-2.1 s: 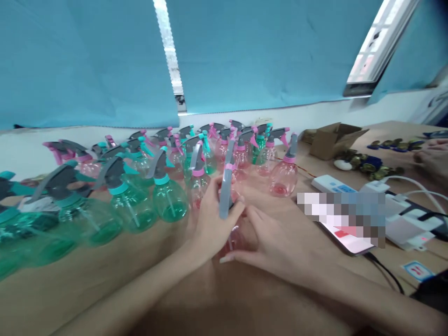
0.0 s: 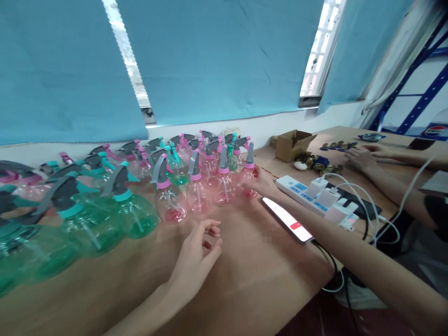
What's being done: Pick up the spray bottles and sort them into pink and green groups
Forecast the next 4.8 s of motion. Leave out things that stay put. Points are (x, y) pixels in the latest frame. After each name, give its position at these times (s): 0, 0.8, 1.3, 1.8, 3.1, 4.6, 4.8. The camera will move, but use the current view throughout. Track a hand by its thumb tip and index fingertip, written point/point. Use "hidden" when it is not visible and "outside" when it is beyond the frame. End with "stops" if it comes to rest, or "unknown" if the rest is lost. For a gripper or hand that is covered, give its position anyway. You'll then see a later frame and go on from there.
pink spray bottle: (249, 175) (162, 266) (100, 300) (101, 287) (111, 283) (105, 284) (109, 283)
left hand: (218, 239)/(220, 228) (170, 253)/(162, 215) (97, 267)/(106, 248) (107, 261)/(106, 255) (117, 257)/(120, 249) (112, 260)/(119, 239) (116, 259)/(124, 233)
right hand: (241, 182)/(248, 168) (133, 327)/(153, 260) outside/(124, 265) (169, 299)/(165, 252) (170, 290)/(166, 252) stops

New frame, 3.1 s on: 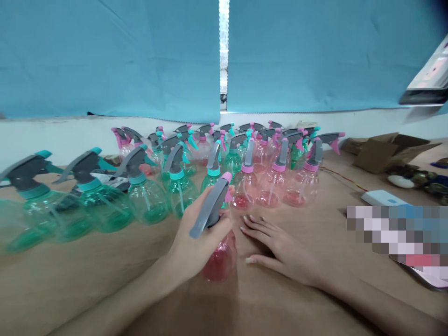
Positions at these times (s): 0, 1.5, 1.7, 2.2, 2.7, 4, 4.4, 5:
left hand: (223, 217)/(227, 210) (222, 218)/(228, 202) (222, 218)/(230, 197) (225, 217)/(228, 205) (225, 218)/(227, 208) (226, 212)/(222, 213) (224, 211)/(225, 209) (223, 212)/(226, 203)

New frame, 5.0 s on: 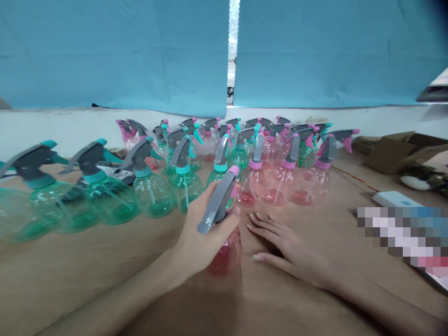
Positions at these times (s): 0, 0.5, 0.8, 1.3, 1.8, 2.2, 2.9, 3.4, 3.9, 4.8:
left hand: (232, 208)/(235, 199) (232, 208)/(235, 199) (233, 207)/(235, 198) (233, 217)/(229, 216) unknown
right hand: (257, 260)/(248, 225) (258, 260)/(248, 226) (258, 261)/(248, 225) (257, 260)/(248, 225) (257, 260)/(248, 225) (258, 260)/(247, 225) (258, 260)/(247, 225) (258, 260)/(248, 225) (258, 260)/(248, 225) (259, 271)/(249, 224)

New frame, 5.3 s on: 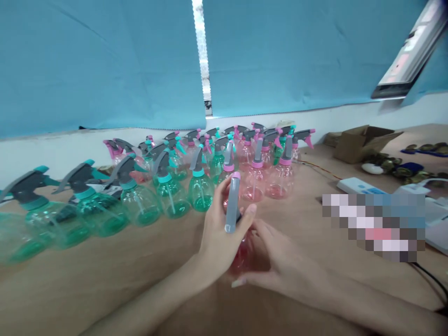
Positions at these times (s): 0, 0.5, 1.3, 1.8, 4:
pink spray bottle: (237, 233) (292, 208) (308, 164) (307, 173) (307, 173)
green spray bottle: (14, 235) hidden hidden hidden outside
left hand: (250, 206)/(233, 178) (309, 214)/(282, 174) (285, 208)/(280, 194) (255, 212)/(252, 199) outside/(40, 292)

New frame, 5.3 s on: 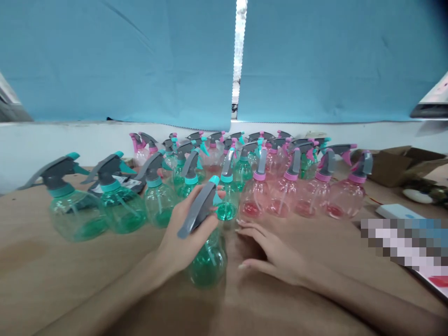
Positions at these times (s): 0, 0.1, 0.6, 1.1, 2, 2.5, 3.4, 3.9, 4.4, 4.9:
left hand: (219, 216)/(225, 197) (217, 212)/(222, 194) (215, 218)/(220, 212) (221, 213)/(225, 198) (222, 215)/(226, 194) (222, 214)/(227, 193) (216, 220)/(223, 214) (222, 215)/(227, 201) stops

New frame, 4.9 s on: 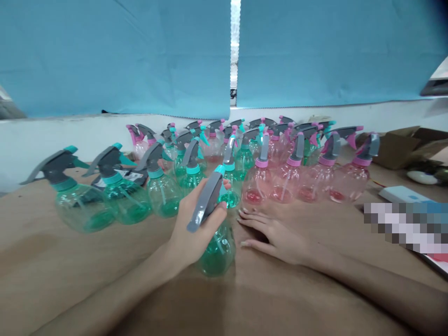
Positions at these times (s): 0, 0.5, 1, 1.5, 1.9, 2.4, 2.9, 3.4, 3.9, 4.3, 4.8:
left hand: (225, 203)/(228, 188) (224, 204)/(228, 189) (223, 204)/(229, 192) (222, 206)/(227, 196) (226, 202)/(228, 184) (226, 203)/(228, 191) (227, 202)/(229, 184) (227, 202)/(228, 187) (225, 204)/(227, 187) (220, 210)/(223, 205) (223, 201)/(224, 184)

